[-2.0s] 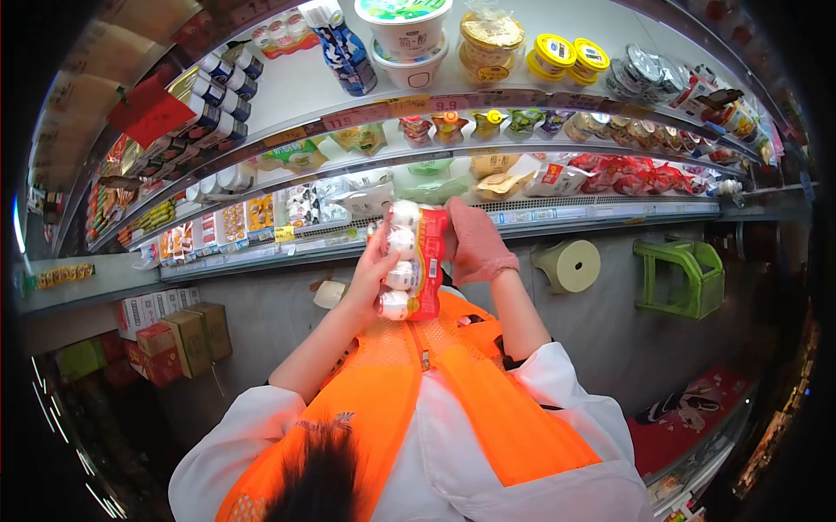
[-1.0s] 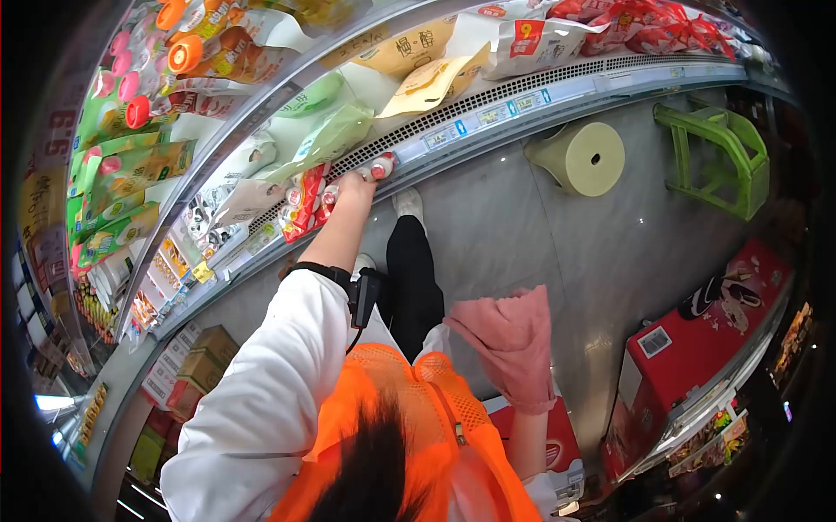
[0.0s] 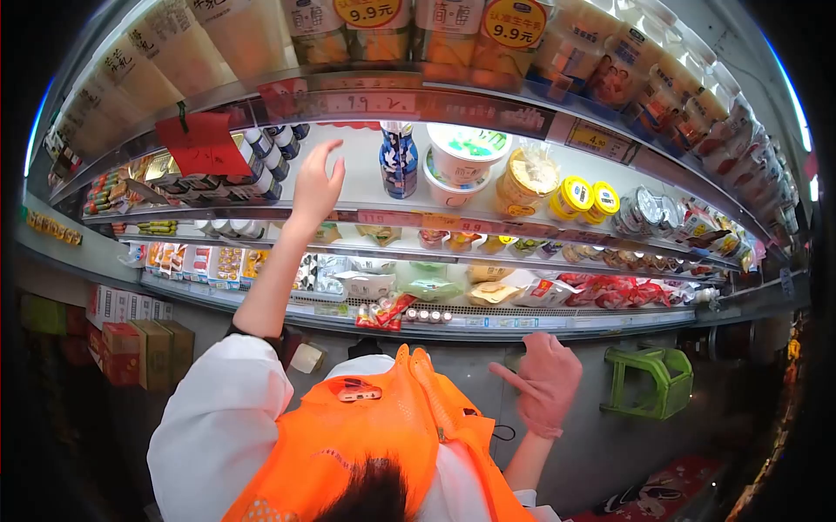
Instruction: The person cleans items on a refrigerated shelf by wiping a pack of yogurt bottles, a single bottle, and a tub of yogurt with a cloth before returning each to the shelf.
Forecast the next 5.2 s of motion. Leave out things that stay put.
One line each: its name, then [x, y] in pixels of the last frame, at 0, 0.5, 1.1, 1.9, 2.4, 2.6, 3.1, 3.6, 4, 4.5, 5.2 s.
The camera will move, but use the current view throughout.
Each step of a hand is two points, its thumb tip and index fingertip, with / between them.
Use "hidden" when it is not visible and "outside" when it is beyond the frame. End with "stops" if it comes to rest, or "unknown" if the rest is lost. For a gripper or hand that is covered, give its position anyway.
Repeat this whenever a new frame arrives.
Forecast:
pink cleaning cloth: [546, 382] [467, 410] [416, 393] [490, 440] [496, 438] [449, 430] [314, 427] [235, 427] [273, 445] [278, 370] [262, 427]
red-wrapped pack of yogurt bottles: hidden hidden [301, 165] [419, 441] [425, 458] [385, 450] [242, 420] [196, 415] [224, 442] [253, 409] [209, 364]
left hand: [339, 160]/[339, 144] [331, 107]/[330, 92] [299, 170]/[289, 148] [407, 409]/[402, 371] [424, 454]/[421, 400] [403, 447]/[378, 380] [259, 410]/[217, 340] [228, 415]/[198, 366] [237, 457]/[210, 433] [253, 437]/[235, 429] [238, 398]/[230, 360]
right hand: [519, 386]/[518, 361] [445, 417]/[443, 391] [398, 402]/[393, 373] [446, 424]/[479, 400] [463, 422]/[468, 401] [406, 415]/[407, 378] [276, 397]/[278, 378] [216, 404]/[205, 372] [258, 415]/[265, 404] [283, 395]/[305, 379] [248, 388]/[248, 375]

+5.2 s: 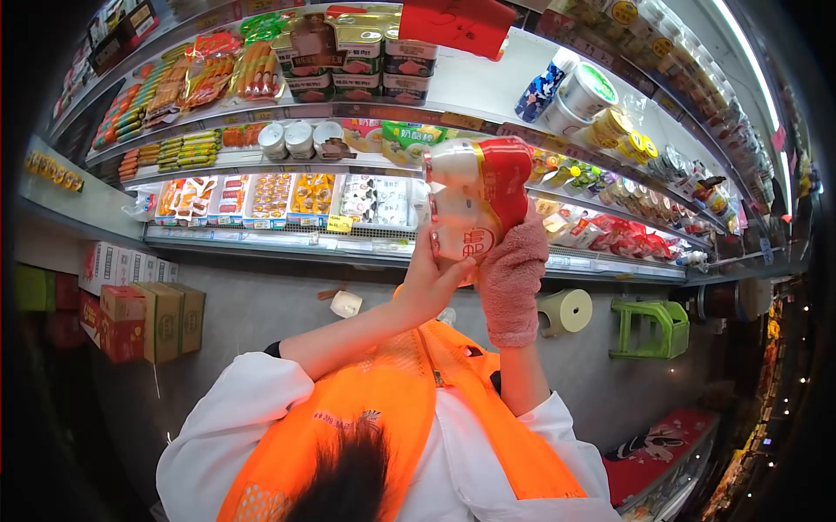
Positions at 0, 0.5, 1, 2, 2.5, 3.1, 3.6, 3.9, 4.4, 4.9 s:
pink cleaning cloth: [513, 281] [497, 303] [531, 306] [519, 320] [483, 325] [505, 280] [488, 277] [488, 284] [490, 295] [510, 285]
red-wrapped pack of yogurt bottles: [475, 202] [488, 199] [469, 263] [431, 297] [415, 303] [419, 267] [472, 213] [412, 230] [401, 285] [447, 262]
left hand: [470, 260]/[446, 222] [468, 271]/[447, 224] [426, 301]/[427, 224] [427, 265]/[420, 256] [432, 293]/[423, 274] [376, 224]/[379, 230] [445, 269]/[421, 202] [371, 235]/[390, 204] [364, 226]/[413, 227] [436, 262]/[425, 236]
right hand: [491, 241]/[514, 215] [454, 265]/[508, 214] [483, 286]/[499, 233] [491, 319]/[489, 301] [455, 322]/[457, 310] [463, 280]/[491, 228] [465, 248]/[486, 229] [455, 243]/[452, 236] [429, 299]/[449, 248] [483, 260]/[501, 243]

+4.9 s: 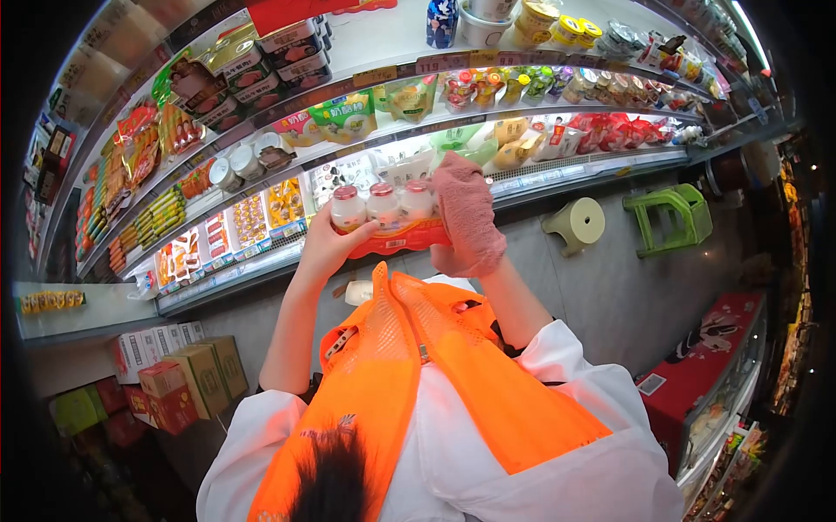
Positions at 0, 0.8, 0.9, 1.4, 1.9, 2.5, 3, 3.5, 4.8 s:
pink cleaning cloth: [466, 219] [631, 192] [635, 195] [625, 229] [647, 186] [595, 132] [606, 218] [635, 165] [484, 136]
red-wrapped pack of yogurt bottles: [392, 219] [499, 194] [505, 193] [511, 178] stops
red-wrapped pack of yogurt bottles: hidden hidden hidden hidden hidden hidden hidden [402, 1] [426, 130]
left hand: [376, 225]/[361, 202] [500, 195]/[488, 195] [505, 199]/[492, 192] [501, 185]/[497, 174] [540, 158]/[544, 146] [375, 17]/[364, 11] [356, 17]/[344, 15] [393, 5]/[363, 15] [424, 185]/[414, 142]
right hand: [427, 204]/[437, 179] [621, 181]/[621, 175] [626, 187]/[627, 181] [634, 220]/[626, 219] [635, 172]/[632, 169] [605, 126]/[598, 116] [598, 203]/[606, 196] [615, 154]/[609, 154] [432, 142]/[436, 113]

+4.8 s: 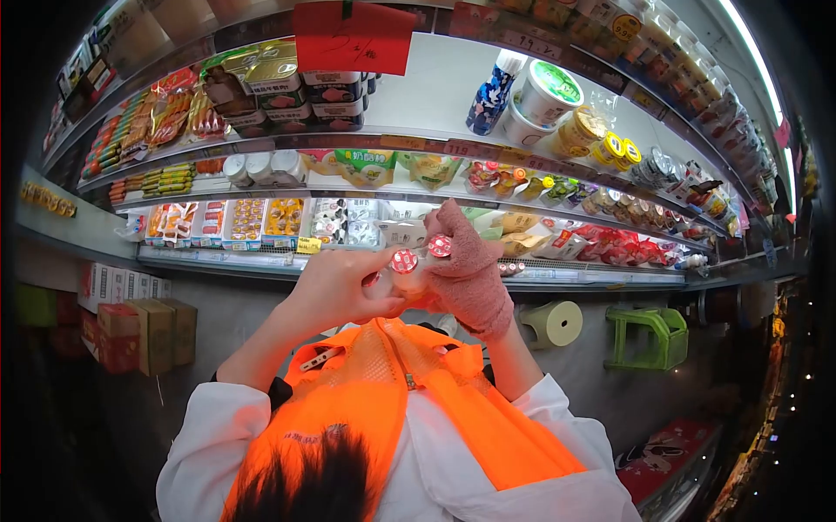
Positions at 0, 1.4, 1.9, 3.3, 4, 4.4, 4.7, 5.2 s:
pink cleaning cloth: [470, 274] [389, 280] [421, 269] [480, 307] [447, 303] [467, 302] [493, 288] [428, 309]
red-wrapped pack of yogurt bottles: [408, 274] [357, 223] [375, 242] [448, 257] [423, 231] [426, 249] [430, 262] [394, 217]
left hand: [398, 301]/[404, 255] [337, 232]/[335, 211] [355, 243]/[359, 226] [420, 300]/[416, 261] [396, 272]/[399, 247] [397, 293]/[402, 267] [400, 297]/[411, 277] [369, 279]/[379, 231]
right hand: [420, 262]/[434, 234] [353, 253]/[368, 223] [391, 240]/[415, 217] [472, 248]/[446, 232] [474, 275]/[481, 267] [425, 275]/[455, 240] [443, 266]/[477, 227] [403, 258]/[423, 237]

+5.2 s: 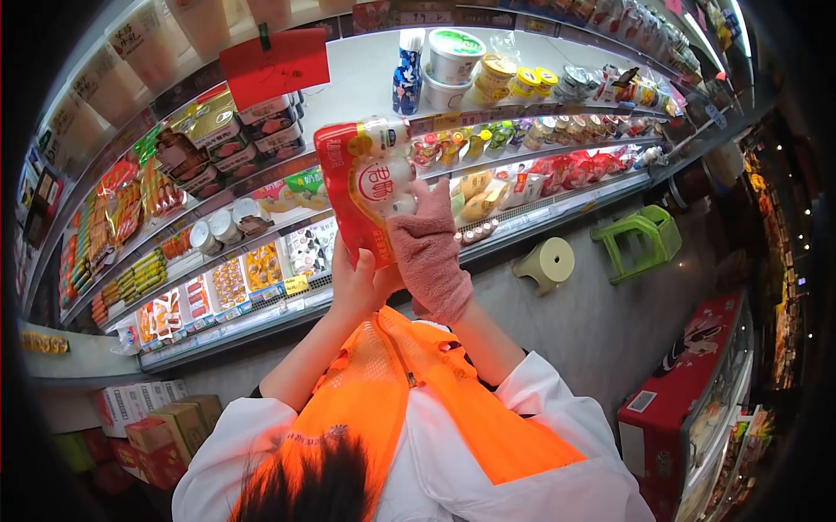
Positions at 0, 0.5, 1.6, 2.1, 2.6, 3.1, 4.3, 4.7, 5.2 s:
pink cleaning cloth: [428, 252] [441, 256] [475, 242] [442, 262] [481, 259] [492, 229] [602, 194] [597, 200] [518, 146]
red-wrapped pack of yogurt bottles: [367, 189] [381, 186] [431, 253] [424, 205] [365, 260] [358, 292] hidden [413, 211] hidden
blue patterned bottle with white cap: [408, 76] [408, 76] [408, 76] [408, 76] [408, 76] hidden [403, 72] [397, 106] [429, 165]
left hand: [366, 249]/[357, 214] [382, 235]/[329, 191] [408, 251]/[421, 249] [399, 231]/[392, 230] [356, 257]/[362, 262] [350, 284]/[354, 285] [423, 80]/[391, 70] [418, 112]/[390, 90] [424, 201]/[404, 152]
right hand: [389, 217]/[398, 194] [396, 262]/[394, 227] [464, 190]/[441, 187] [432, 242]/[440, 213] [471, 258]/[457, 236] [487, 228]/[485, 220] [594, 173]/[588, 178] [595, 170]/[583, 179] [478, 128]/[478, 111]

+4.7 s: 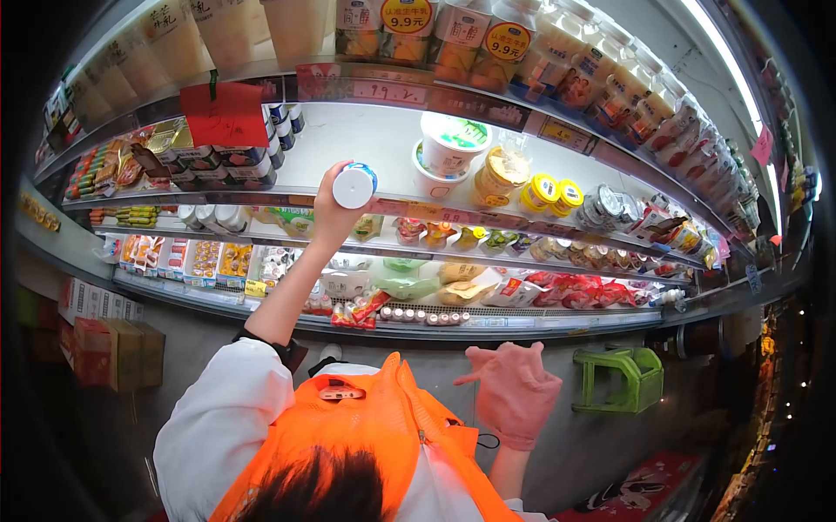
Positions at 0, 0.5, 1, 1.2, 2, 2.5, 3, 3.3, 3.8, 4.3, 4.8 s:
pink cleaning cloth: [512, 391] [389, 322] [317, 336] [302, 304] [344, 292] [300, 319] [317, 333] [301, 324] [318, 315] [297, 320] [320, 320]
blue patterned bottle with white cap: [354, 185] [319, 281] [251, 293] [256, 299] [283, 303] [289, 263] [295, 297] [280, 294] [308, 242] [224, 259] [254, 313]
left hand: [374, 200]/[349, 166] [309, 313]/[300, 259] [241, 301]/[242, 268] [264, 327]/[262, 283] [250, 310]/[297, 336] [249, 271]/[289, 279] [265, 308]/[294, 308] [255, 273]/[290, 347] [265, 260]/[286, 257] [210, 196]/[228, 190] [254, 341]/[241, 304]
right hand: [535, 354]/[511, 361] [354, 280]/[365, 257] [296, 279]/[302, 288] [289, 256]/[284, 272] [306, 276]/[316, 243] [266, 299]/[275, 287] [295, 300]/[304, 286] [283, 299]/[279, 296] [276, 309]/[281, 286] [262, 316]/[274, 276] [289, 304]/[303, 283]

